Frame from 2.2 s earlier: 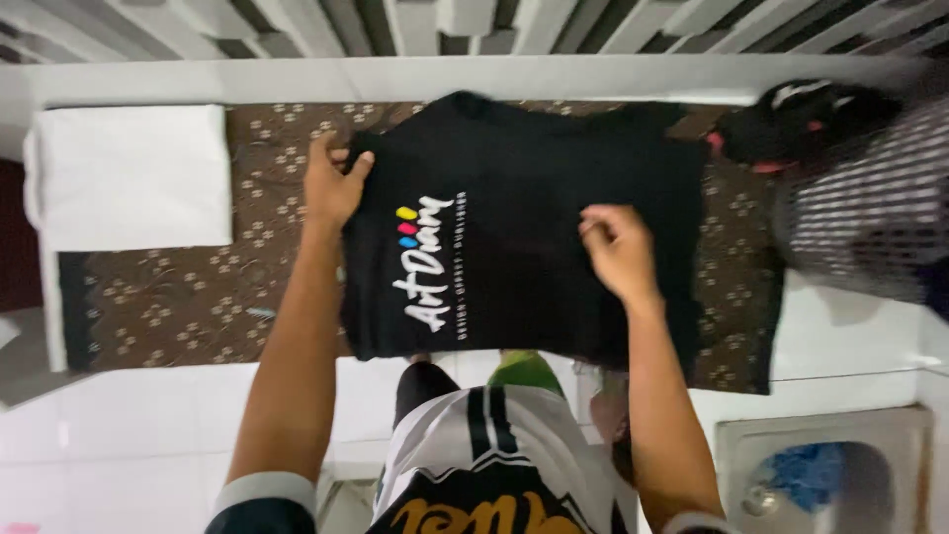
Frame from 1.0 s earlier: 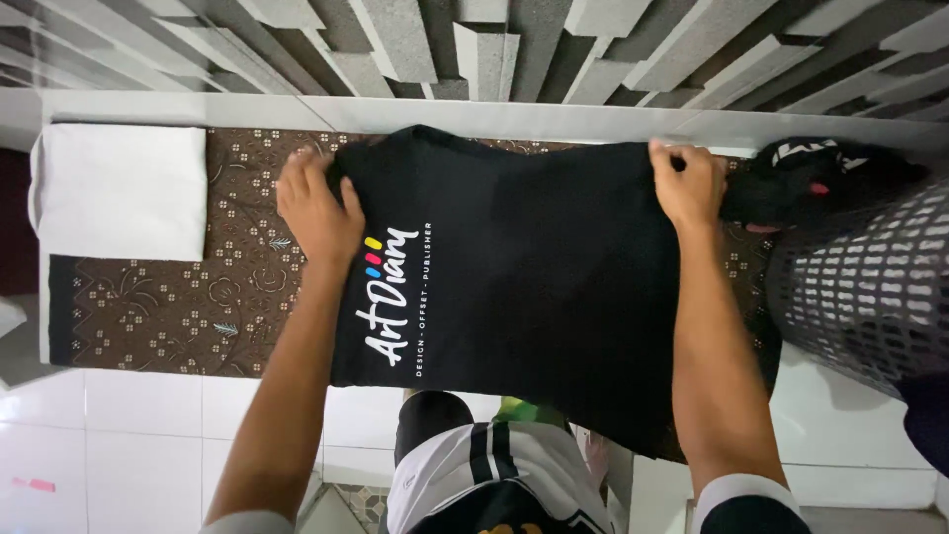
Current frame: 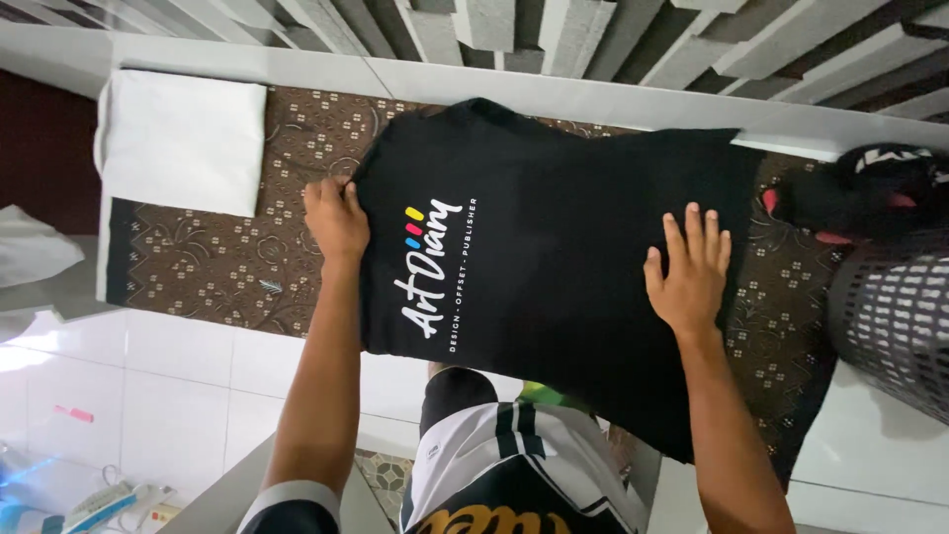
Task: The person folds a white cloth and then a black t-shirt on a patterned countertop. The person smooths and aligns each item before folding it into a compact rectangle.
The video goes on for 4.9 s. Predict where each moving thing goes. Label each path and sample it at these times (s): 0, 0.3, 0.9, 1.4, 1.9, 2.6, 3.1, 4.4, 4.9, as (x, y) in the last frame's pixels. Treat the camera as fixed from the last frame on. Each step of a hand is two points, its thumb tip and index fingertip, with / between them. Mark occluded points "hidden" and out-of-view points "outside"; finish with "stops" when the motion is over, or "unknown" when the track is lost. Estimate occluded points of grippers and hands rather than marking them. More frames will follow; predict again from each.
black t-shirt with logo print: (541, 255) (546, 257) (548, 241) (546, 250) (547, 245) (555, 247) (549, 250) (548, 233) (541, 232)
left hand: (352, 185)/(344, 184) (360, 195)/(345, 197) (483, 211)/(434, 159) (481, 200)/(448, 149) (481, 192)/(447, 149) (476, 186)/(443, 145) (475, 191)/(441, 146) (353, 311)/(358, 320) (345, 301)/(347, 313)
right hand: (653, 251)/(668, 215) (651, 253)/(664, 218) (649, 245)/(684, 212) (594, 251)/(594, 214) (671, 186)/(681, 155) (740, 168)/(774, 142) (638, 223)/(656, 181) (686, 379)/(715, 368) (679, 379)/(704, 371)

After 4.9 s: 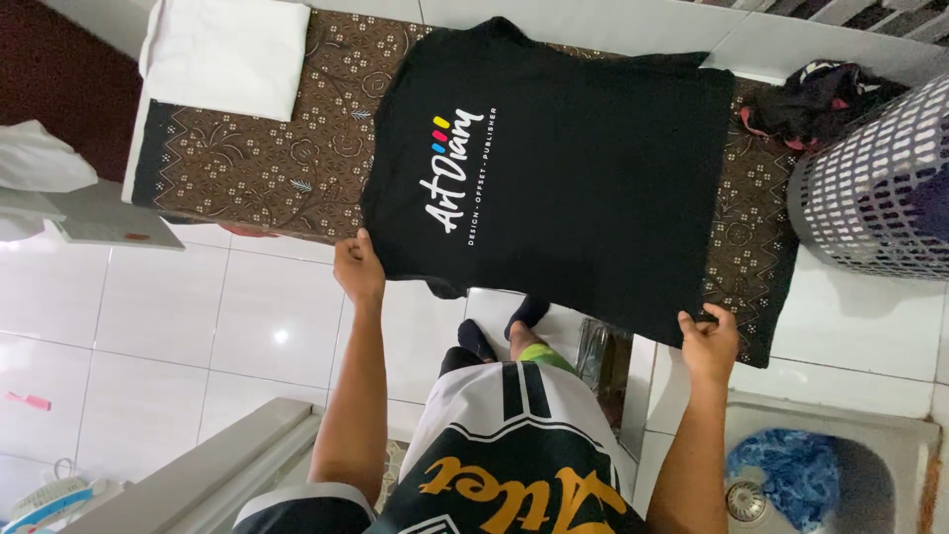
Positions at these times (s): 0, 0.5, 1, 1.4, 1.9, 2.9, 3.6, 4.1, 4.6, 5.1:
black t-shirt with logo print: (549, 175) (551, 171) (554, 175) (553, 166) (544, 171) (555, 181) (528, 169) (525, 175) (542, 185) (536, 167)
left hand: (361, 231)/(361, 245) (372, 193)/(355, 189) (452, 178)/(418, 145) (464, 171)/(417, 137) (517, 141)/(482, 104) (507, 154)/(484, 118) (382, 264)/(332, 252) (377, 277)/(373, 290) (356, 268)/(356, 296) (393, 206)/(361, 198)
right hand: (679, 312)/(701, 304) (613, 259)/(634, 231) (538, 233)/(544, 198) (735, 204)/(775, 196) (677, 117)/(706, 84) (652, 188)/(684, 159) (655, 309)/(706, 295) (665, 331)/(688, 325) (697, 328)/(702, 301) (681, 230)/(692, 230)

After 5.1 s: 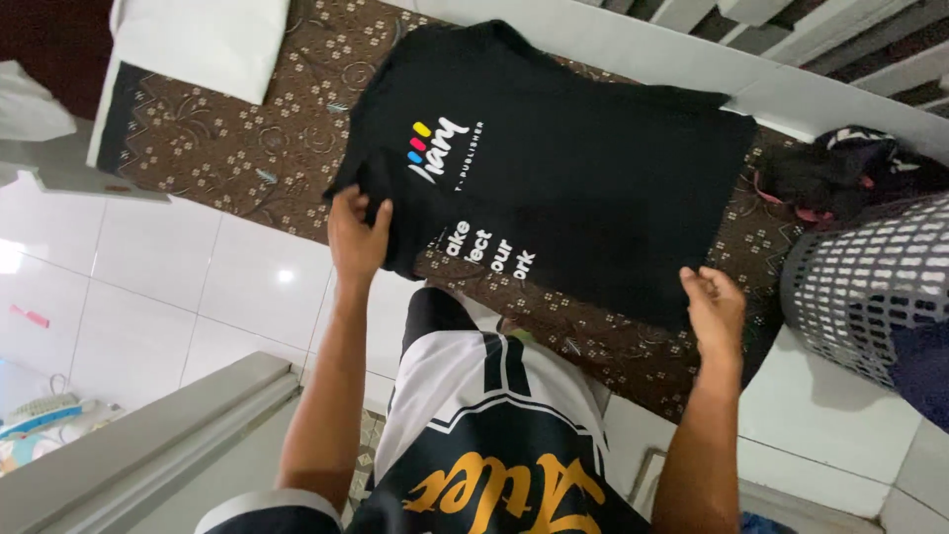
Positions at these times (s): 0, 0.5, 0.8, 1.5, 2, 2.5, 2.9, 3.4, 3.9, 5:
black t-shirt with logo print: (546, 181) (545, 188) (550, 185) (543, 184) (548, 179) (542, 174) (542, 174) (541, 167) (540, 162) (532, 161)
left hand: (389, 204)/(358, 192) (377, 228)/(374, 238) (362, 121)/(368, 123) (419, 211)/(410, 220) (399, 166)/(372, 152) (380, 166)/(359, 163) (406, 165)/(367, 148) (389, 144)/(373, 136) (347, 165)/(337, 154) (498, 246)/(473, 179)
right hand: (684, 269)/(696, 270) (685, 268)/(697, 267) (687, 267)/(694, 266) (683, 272)/(693, 269) (693, 267)/(703, 270) (683, 252)/(698, 254) (692, 254)/(698, 259) (700, 248)/(708, 251) (693, 259)/(704, 252) (644, 235)/(678, 212)

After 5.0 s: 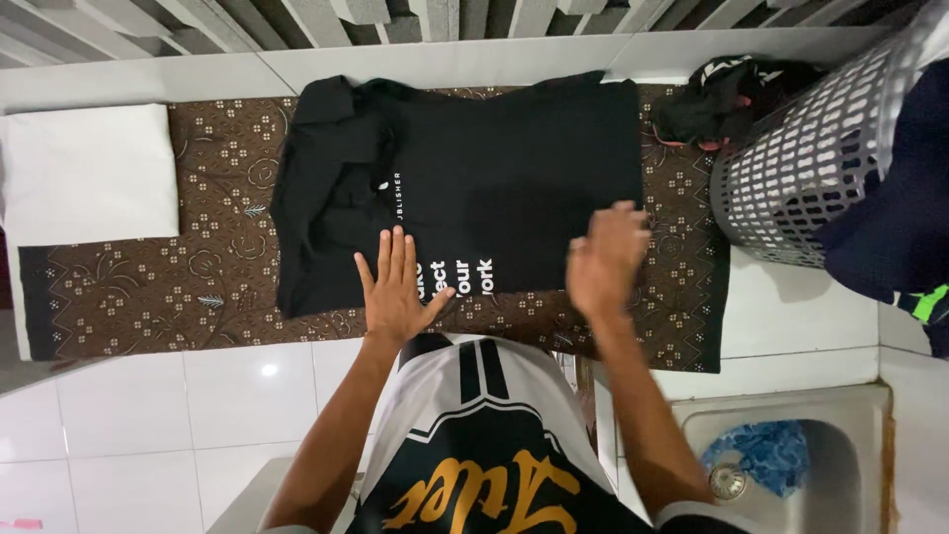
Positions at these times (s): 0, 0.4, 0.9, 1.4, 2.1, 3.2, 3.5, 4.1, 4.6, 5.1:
left hand: (454, 289)/(409, 236) (373, 299)/(314, 262) (300, 304)/(289, 307) (300, 305)/(286, 308) (297, 300)/(287, 300) (323, 232)/(312, 241) (309, 231)/(297, 244) (320, 241)/(306, 227) (429, 286)/(408, 235) (445, 293)/(418, 233)
right hand: (583, 234)/(605, 204) (585, 261)/(603, 227) (569, 260)/(587, 222) (547, 260)/(551, 225) (431, 278)/(425, 247) (428, 289)/(408, 258) (426, 296)/(412, 256) (427, 290)/(411, 239) (432, 295)/(428, 245) (606, 269)/(617, 227)

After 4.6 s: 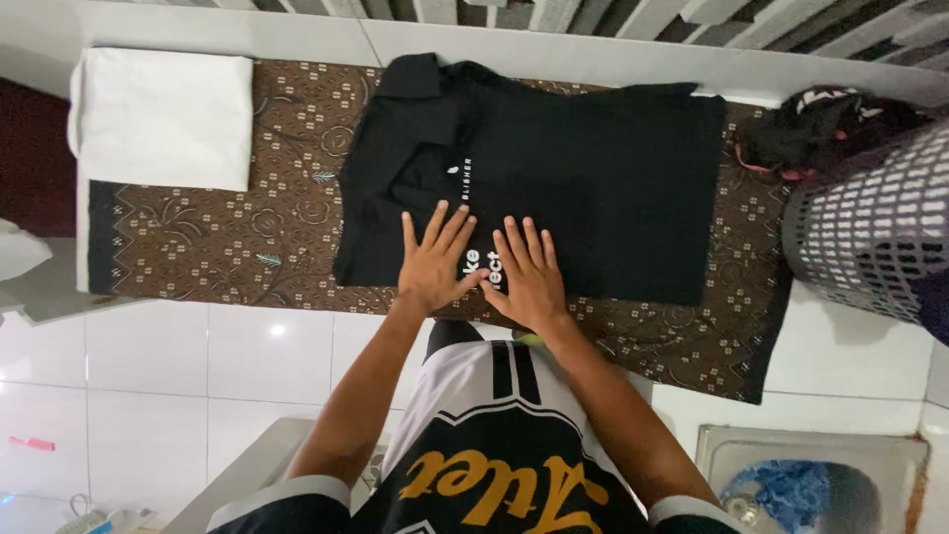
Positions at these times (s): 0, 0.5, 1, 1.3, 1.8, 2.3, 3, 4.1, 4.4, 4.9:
black t-shirt with logo print: (528, 190) (542, 190) (535, 186) (531, 185) (535, 186) (529, 187) (531, 196) (511, 211) (514, 205) (521, 210)
left hand: (488, 272)/(475, 218) (503, 281)/(486, 217) (541, 284)/(530, 226) (540, 281)/(529, 223) (544, 280)/(532, 224) (515, 282)/(504, 234) (428, 277)/(392, 240) (421, 280)/(389, 246) (417, 276)/(384, 241) (452, 258)/(459, 241)
right hand: (488, 281)/(494, 231) (668, 278)/(687, 237) (600, 266)/(608, 230) (699, 242)/(733, 218) (672, 243)/(702, 216) (676, 238)/(711, 207) (613, 211)/(639, 175) (436, 63)/(433, 49) (446, 1)/outside (545, 7)/(538, 1)

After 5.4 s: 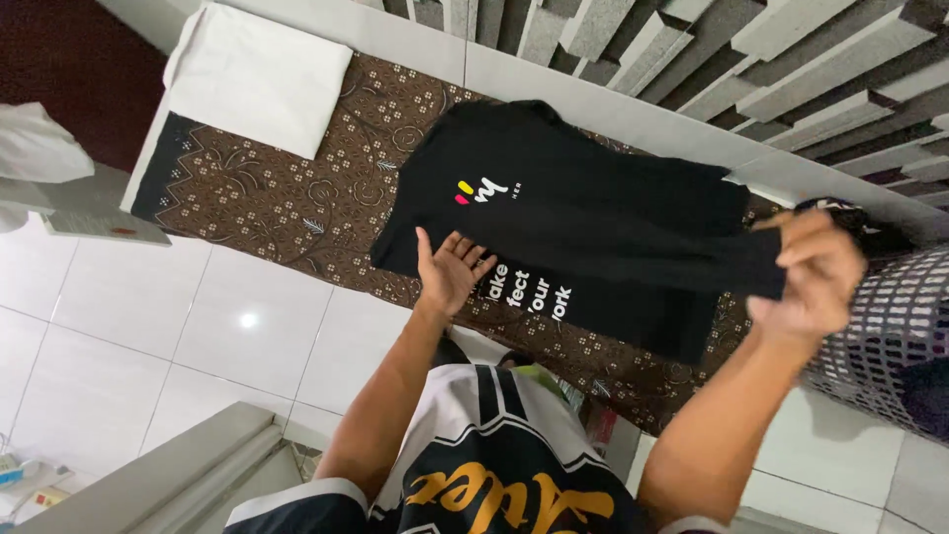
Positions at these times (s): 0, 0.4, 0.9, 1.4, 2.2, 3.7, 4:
left hand: (417, 229)/(459, 237) (460, 235)/(458, 231) (433, 249)/(428, 248) (413, 247)/(411, 253) (393, 260)/(385, 257) (523, 260)/(508, 206) (522, 258)/(506, 205)
right hand: (777, 273)/(779, 261) (692, 292)/(726, 285) (697, 300)/(735, 279) (687, 286)/(729, 295) (695, 300)/(720, 279) (652, 293)/(678, 271) (603, 264)/(621, 241)

